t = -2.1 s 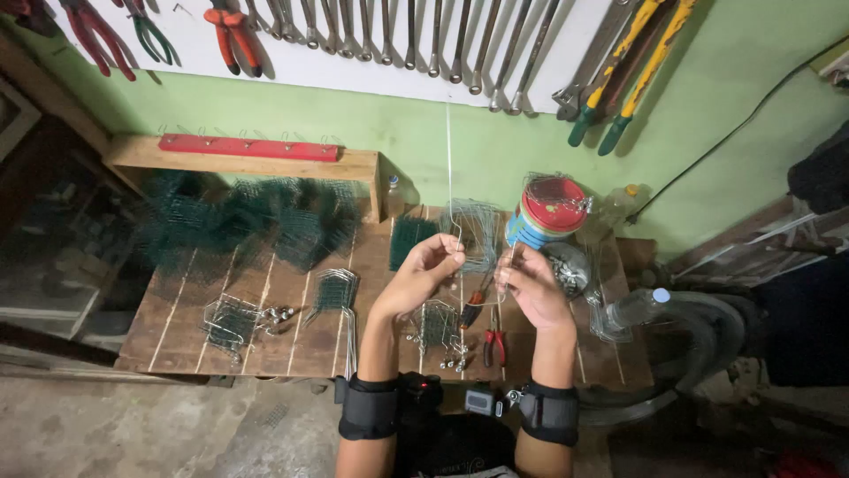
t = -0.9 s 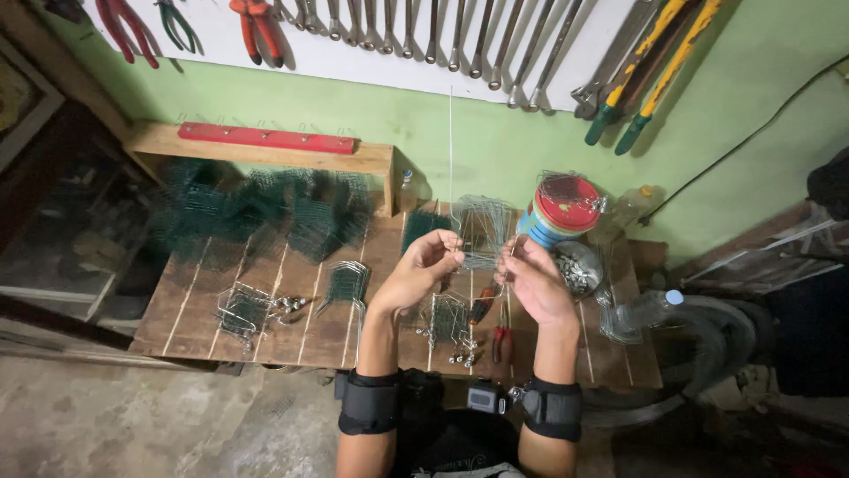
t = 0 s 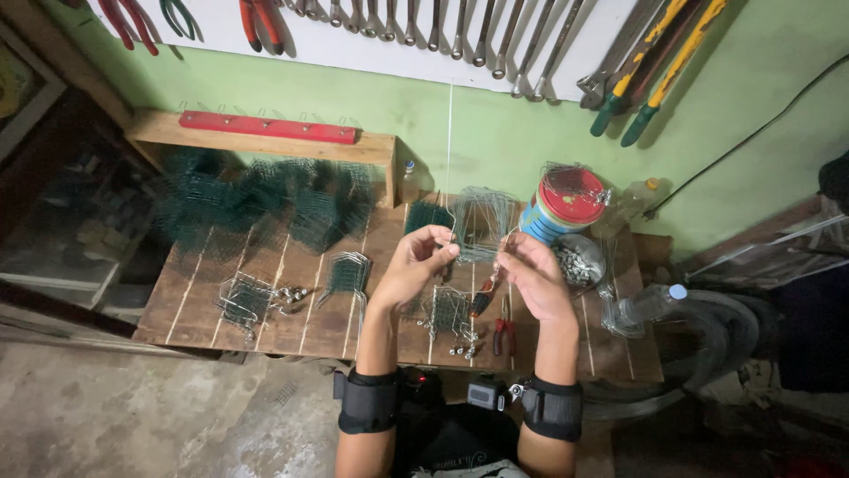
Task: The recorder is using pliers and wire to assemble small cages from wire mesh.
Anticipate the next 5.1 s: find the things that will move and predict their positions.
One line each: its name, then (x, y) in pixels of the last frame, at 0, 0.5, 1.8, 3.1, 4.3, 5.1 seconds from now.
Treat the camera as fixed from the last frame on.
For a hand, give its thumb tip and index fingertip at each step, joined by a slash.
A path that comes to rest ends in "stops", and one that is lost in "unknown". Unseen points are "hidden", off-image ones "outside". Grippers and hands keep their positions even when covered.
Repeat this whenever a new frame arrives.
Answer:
bent wire frame with mesh panel: (478, 256) (485, 233) (481, 226) (479, 230) (481, 232) (477, 227)
left hand: (456, 250)/(454, 239) (467, 228)/(470, 216) (484, 244)/(478, 210) (471, 255)/(474, 210) (474, 254)/(479, 212) (470, 257)/(464, 202)
right hand: (503, 256)/(503, 244) (508, 244)/(511, 237) (508, 240)/(515, 227) (510, 260)/(515, 233) stops

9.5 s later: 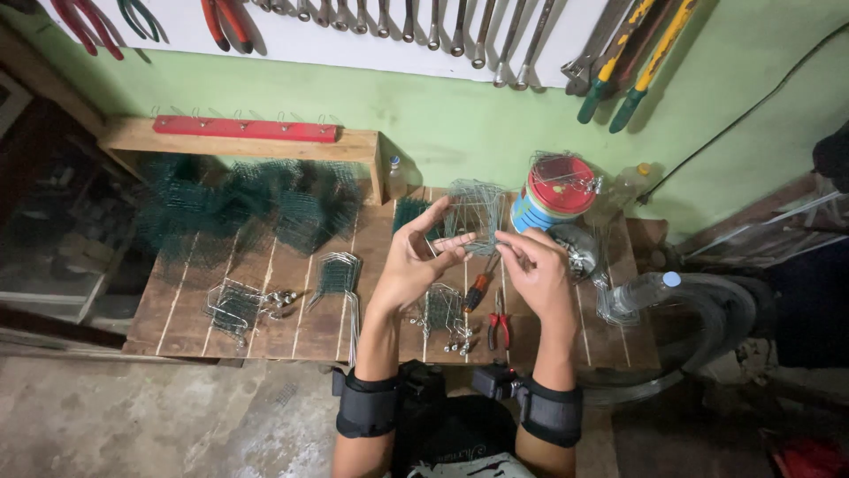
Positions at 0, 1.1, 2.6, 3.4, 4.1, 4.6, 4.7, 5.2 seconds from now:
bent wire frame with mesh panel: (467, 224) (461, 221) (416, 209) (442, 195) (455, 200) (462, 205) (464, 206) (470, 210)
red-handled needle-nose pliers: (499, 323) (499, 323) (507, 330) (499, 242) (506, 239) (508, 239) stops
left hand: (458, 251)/(449, 199) (457, 249)/(442, 191) (416, 236)/(387, 193) (438, 226)/(404, 175) (450, 230)/(421, 180) (450, 236)/(434, 188) (450, 238)/(433, 189) (452, 240)/(441, 196)
right hand: (500, 248)/(499, 233) (512, 238)/(521, 220) (491, 331)/(503, 324) (497, 235)/(488, 237) (502, 229)/(500, 243) (500, 235)/(502, 241) (501, 235)/(504, 243) (504, 242)/(508, 230)

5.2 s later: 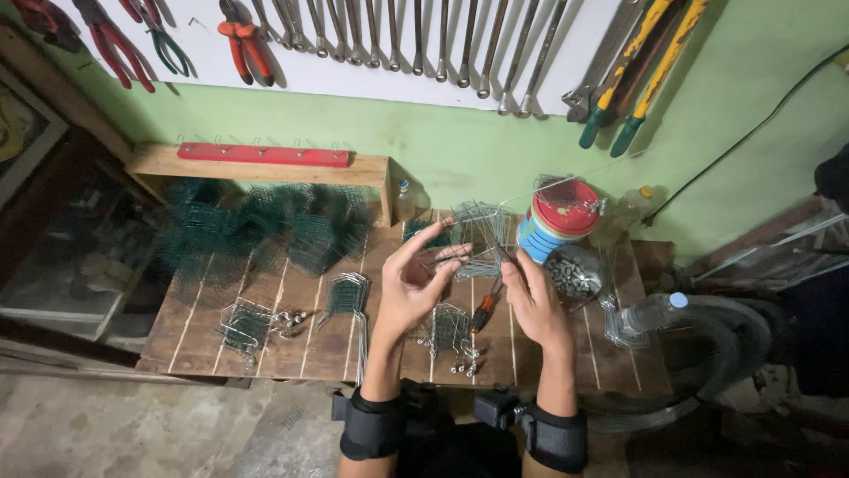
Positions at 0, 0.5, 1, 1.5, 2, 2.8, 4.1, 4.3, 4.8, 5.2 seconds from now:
bent wire frame with mesh panel: (471, 236) (469, 234) (462, 234) (459, 235) (462, 245) (450, 230) (455, 248) (458, 252) (464, 253) (470, 251)
red-handled needle-nose pliers: (513, 270) (509, 264) (504, 264) (508, 265) (515, 274) (511, 276) (489, 284) (487, 286) (492, 286) (497, 285)
left hand: (453, 265)/(443, 223) (453, 265)/(436, 223) (448, 265)/(428, 219) (450, 268)/(425, 213) (444, 276)/(434, 220) (442, 261)/(415, 214) (433, 268)/(434, 237) (438, 271)/(444, 243) (442, 271)/(451, 245) (451, 269)/(459, 244)
right hand: (506, 267)/(510, 255) (501, 261)/(502, 263) (495, 261)/(496, 269) (500, 263)/(500, 268) (503, 268)/(510, 259) (494, 277)/(496, 263) (475, 290)/(472, 288) (471, 293)/(472, 294) (476, 288)/(484, 295) (482, 288)/(490, 289)

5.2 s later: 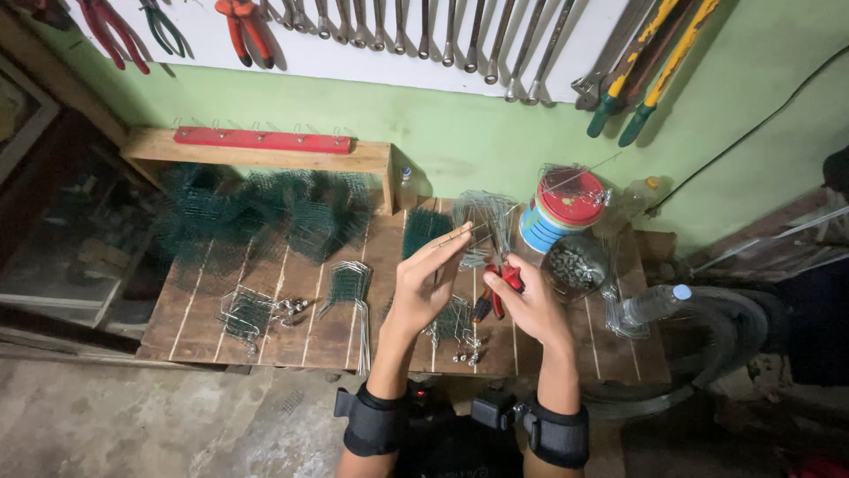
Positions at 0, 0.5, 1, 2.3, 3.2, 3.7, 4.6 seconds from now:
bent wire frame with mesh panel: (479, 239) (472, 231) (466, 224) (483, 243) (477, 238) (477, 228) (481, 252)
red-handled needle-nose pliers: (504, 274) (504, 268) (507, 267) (523, 266) (524, 265) (523, 261) (528, 276)
left hand: (459, 257)/(468, 232) (459, 255)/(451, 211) (461, 251)/(433, 200) (464, 267)/(455, 226) (466, 271)/(442, 211) (470, 263)/(439, 203) (462, 282)/(459, 222)
right hand: (489, 276)/(497, 278) (492, 272)/(494, 262) (493, 267)/(498, 261) (511, 259)/(516, 255) (514, 267)/(521, 248) (525, 264)/(510, 256) (520, 277)/(522, 263)

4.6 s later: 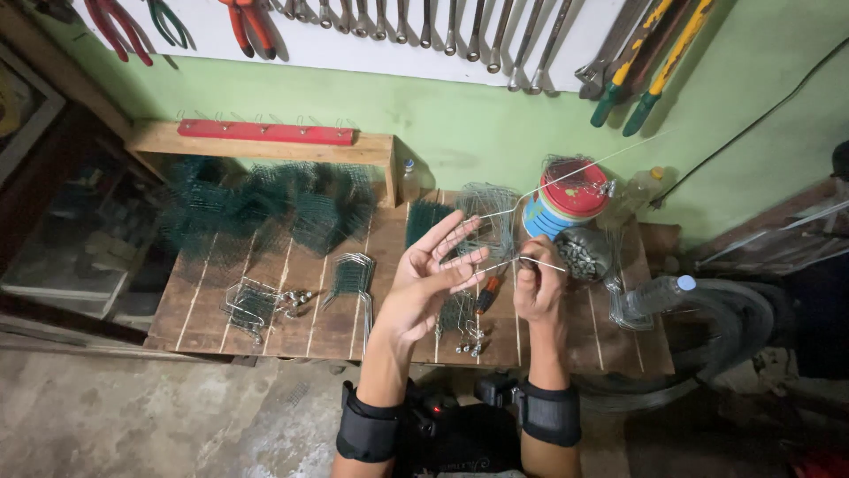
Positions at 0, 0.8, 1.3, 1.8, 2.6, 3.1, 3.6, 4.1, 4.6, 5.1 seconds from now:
bent wire frame with mesh panel: (483, 244) (494, 248) (492, 243) (473, 216) (491, 244) (481, 253) (489, 261) (483, 259) (483, 260) (492, 261)
red-handled needle-nose pliers: (531, 268) (539, 271) (542, 261) (548, 258) (551, 259) (528, 266) (539, 257) (528, 255) (532, 256) (550, 254)
left hand: (463, 274)/(461, 214) (473, 270)/(476, 218) (477, 270)/(471, 213) (467, 251)/(438, 199) (465, 262)/(463, 224) (478, 266)/(474, 237) (472, 276)/(474, 238) (469, 278)/(466, 242) (459, 260)/(460, 246) (470, 256)/(469, 248)
right hand: (522, 269)/(525, 255) (520, 258)/(535, 253) (534, 254)/(539, 241) (522, 243)/(523, 231) (523, 252)/(519, 254) (499, 266)/(508, 256) (512, 257)/(519, 254) (510, 251)/(512, 245) (516, 252)/(519, 252) (532, 245)/(535, 248)

